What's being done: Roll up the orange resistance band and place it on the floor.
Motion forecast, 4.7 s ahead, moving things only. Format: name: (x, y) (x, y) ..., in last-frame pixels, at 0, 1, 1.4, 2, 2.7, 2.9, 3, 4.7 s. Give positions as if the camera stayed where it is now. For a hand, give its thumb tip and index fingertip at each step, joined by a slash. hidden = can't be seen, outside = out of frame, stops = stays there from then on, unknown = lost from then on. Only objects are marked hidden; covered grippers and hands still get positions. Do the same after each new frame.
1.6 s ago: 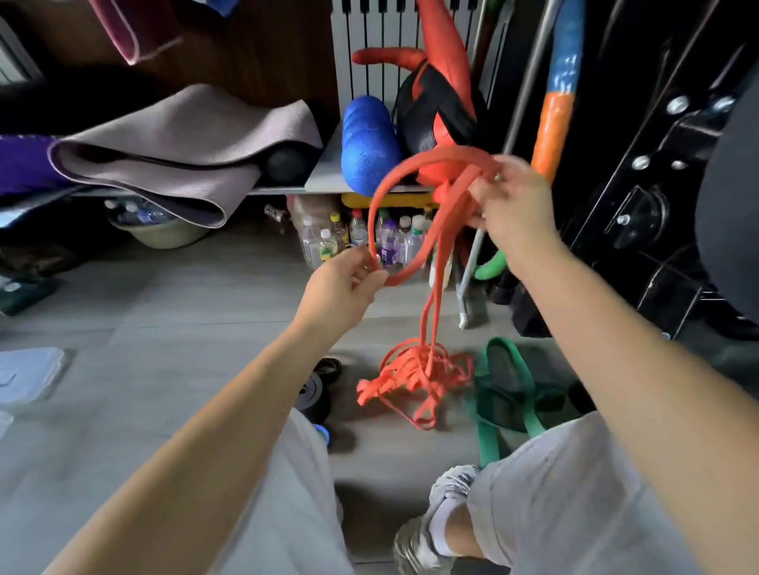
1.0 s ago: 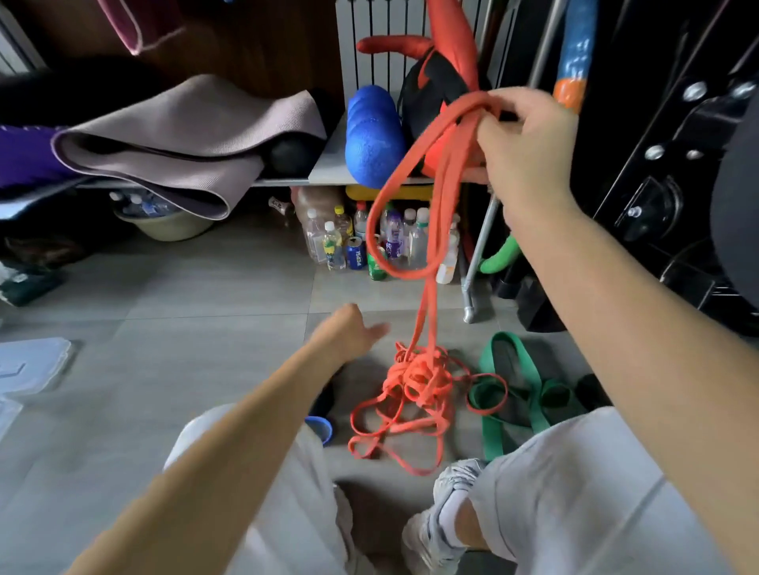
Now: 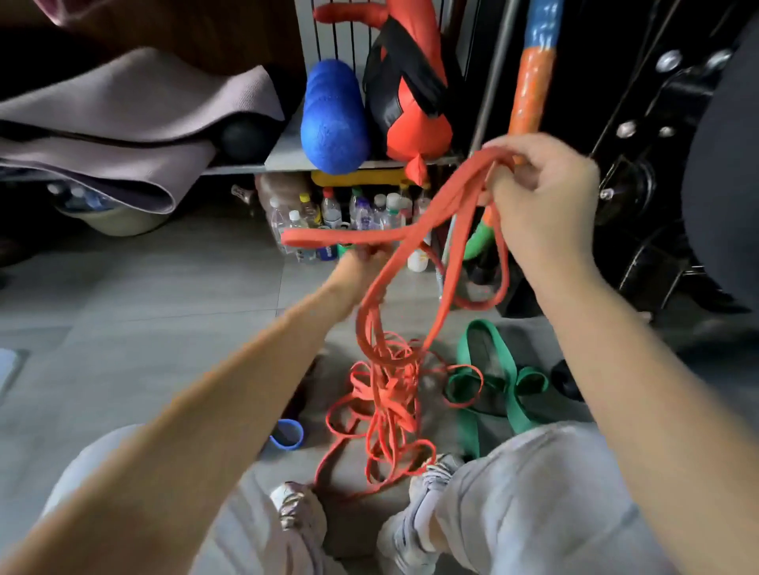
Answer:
wide orange resistance band: (427, 237) (281, 453) (289, 434) (298, 415) (357, 377) (349, 416) (345, 421) (372, 478)
thin orange resistance band: (389, 409) (383, 403) (397, 393) (409, 394) (405, 297) (419, 313) (421, 309) (423, 289)
left hand: (385, 249)/(390, 269) (323, 483)/(320, 432) unknown
right hand: (496, 170)/(480, 146) (409, 385)/(409, 393) (354, 403)/(341, 402) (379, 406)/(375, 408) (397, 257)/(402, 260) (437, 243)/(438, 252) (444, 228)/(440, 243) (451, 210)/(449, 197)

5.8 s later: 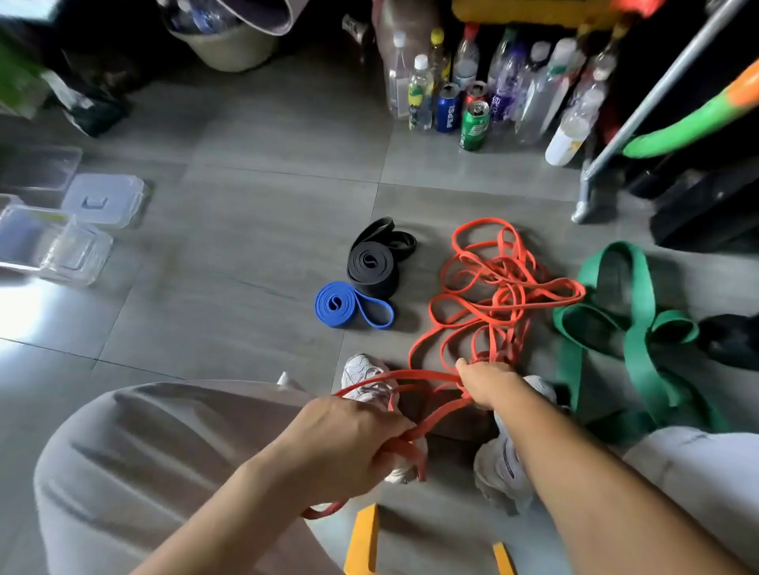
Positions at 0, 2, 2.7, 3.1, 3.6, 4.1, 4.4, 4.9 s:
wide orange resistance band: (415, 409) (537, 318) (572, 303) (490, 325) (447, 294) (448, 252) (458, 182) (478, 175)
thin orange resistance band: (498, 290) (498, 290) (498, 290) (498, 290) (526, 321) (554, 320) (629, 571) (629, 571)
left hand: (393, 453)/(401, 433) (393, 453)/(392, 433) (569, 288)/(535, 282) (473, 281)/(480, 268) (423, 195)/(423, 217) (487, 165)/(484, 184) outside outside/(435, 24)
right hand: (480, 379)/(468, 368) outside (709, 133)/(672, 156) (584, 336)/(595, 343) (573, 383)/(574, 371) (543, 307)/(557, 263) (439, 283)/(444, 282) (570, 151)/(580, 102)

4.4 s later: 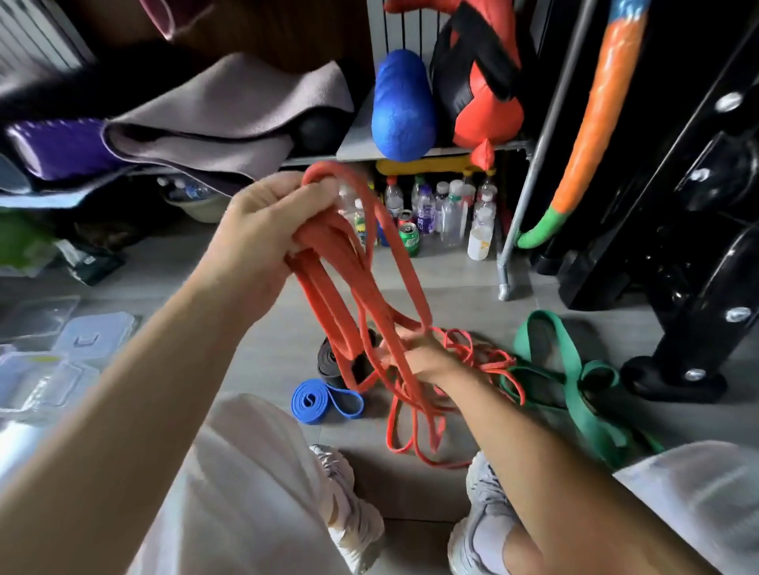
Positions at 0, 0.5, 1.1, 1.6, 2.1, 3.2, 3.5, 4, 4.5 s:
wide orange resistance band: (356, 285) (356, 280) (388, 306) (414, 394) (418, 396) (425, 377) (427, 309) (398, 334) (371, 278)
thin orange resistance band: (457, 373) (457, 373) (457, 373) (457, 373) (457, 373) (457, 373) (457, 373) (457, 373) (439, 418)
left hand: (338, 188)/(338, 207) (319, 205)/(313, 224) (363, 234)/(363, 251) (423, 364)/(394, 292) (430, 356)/(434, 322) (441, 360)/(459, 392) (382, 379)/(375, 406) (417, 346)/(411, 291) (358, 175)/(388, 188)
right hand: (376, 356)/(378, 354) (409, 261)/(399, 241) (418, 299)/(420, 299) (449, 374)/(463, 358) (412, 365)/(420, 364) (422, 297)/(401, 285) (455, 182)/(456, 196) (389, 259)/(389, 269) (450, 365)/(444, 351)

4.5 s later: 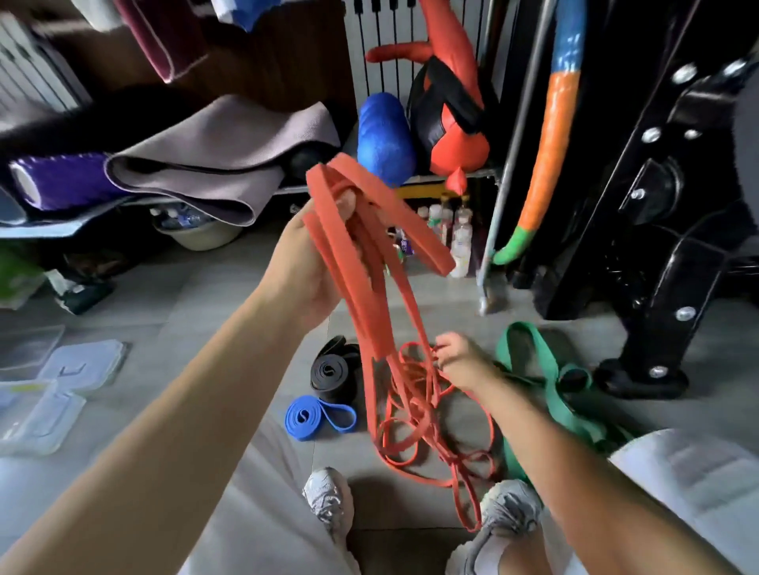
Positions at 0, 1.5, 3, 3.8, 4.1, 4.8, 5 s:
wide orange resistance band: (368, 273) (407, 346) (384, 413) (410, 429) (413, 421) (453, 463) (448, 466)
thin orange resistance band: (429, 409) (425, 430) stops
left hand: (356, 193)/(380, 201) (356, 370)/(359, 367) (396, 370)/(388, 377) (411, 420)/(400, 421) (383, 435)/(371, 434) (408, 456)/(407, 452) (433, 491)/(422, 433)
right hand: (437, 364)/(431, 353) (418, 258)/(416, 261) (389, 400)/(381, 386) (396, 456)/(390, 378) (418, 433)/(430, 427) (438, 492)/(431, 470) (435, 488)/(440, 469)

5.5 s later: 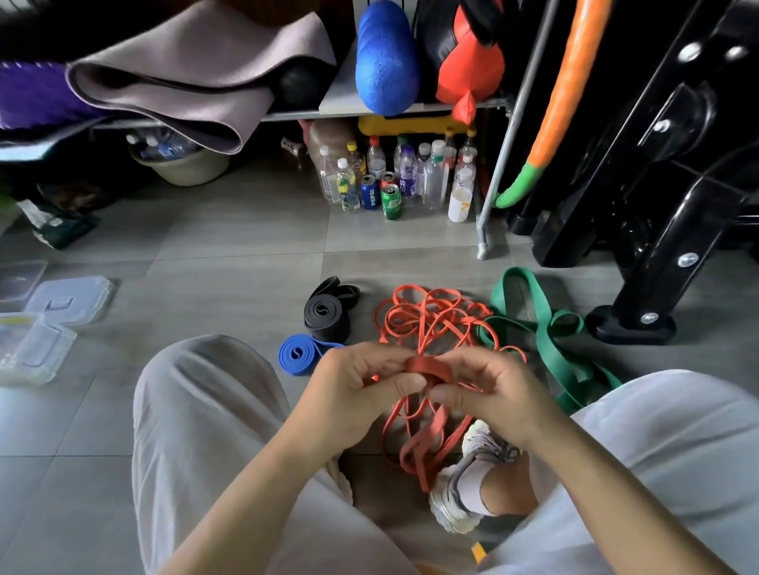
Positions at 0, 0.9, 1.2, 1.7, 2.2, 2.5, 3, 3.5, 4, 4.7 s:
wide orange resistance band: (427, 377) (432, 373) (415, 333) (421, 324) (411, 324) (422, 332) (417, 350) (412, 325) (414, 322) (414, 338)
left hand: (431, 379)/(441, 368) (417, 376)/(426, 364) (403, 335)/(417, 323) (402, 326)/(418, 314) (390, 318)/(404, 302) (412, 339)/(414, 322) (421, 360)/(417, 335) (415, 337)/(422, 324) (394, 316)/(407, 303) (407, 339)/(419, 316)
right hand: (423, 397)/(418, 362) (433, 382)/(431, 356) (416, 368)/(414, 355) (438, 335)/(435, 320) (413, 351)/(410, 323) (426, 341)/(418, 332) (415, 354)/(410, 343) (414, 342)/(411, 337) (406, 344)/(410, 331) (405, 347)/(408, 339)

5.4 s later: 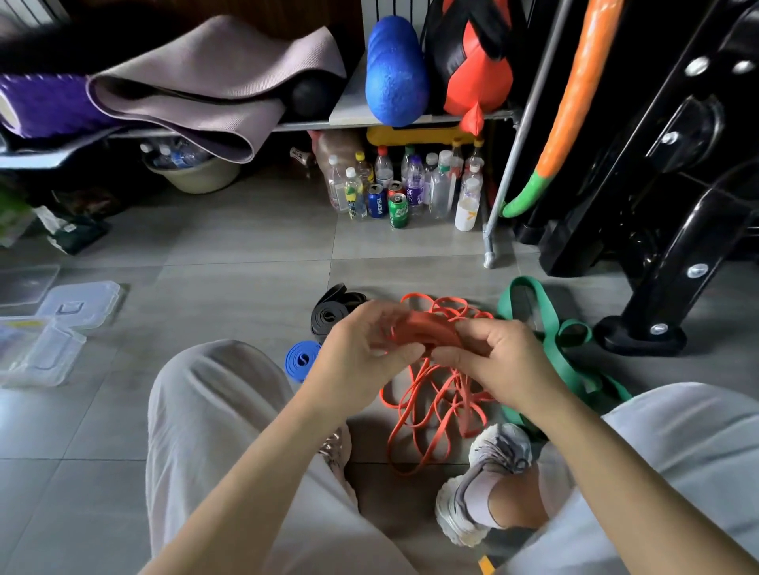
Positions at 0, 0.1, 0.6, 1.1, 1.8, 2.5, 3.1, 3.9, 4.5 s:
wide orange resistance band: (425, 333) (424, 338) (423, 302) (417, 317) (408, 385) (373, 391) (373, 382) (380, 393) (370, 370)
left hand: (418, 343)/(416, 311) (426, 352)/(434, 314) (411, 308)/(412, 289) (409, 311)/(424, 300) (401, 390)/(408, 356) (361, 399)/(367, 386) (356, 388)/(359, 366) (365, 388)/(376, 373) (344, 374)/(347, 357)
right hand: (428, 350)/(428, 342) (425, 357)/(427, 351) (433, 322)/(434, 308) (422, 333)/(420, 323) (408, 394)/(407, 383) (390, 404)/(387, 387) (396, 395)/(385, 373) (389, 403)/(383, 384) (390, 381)/(389, 359)

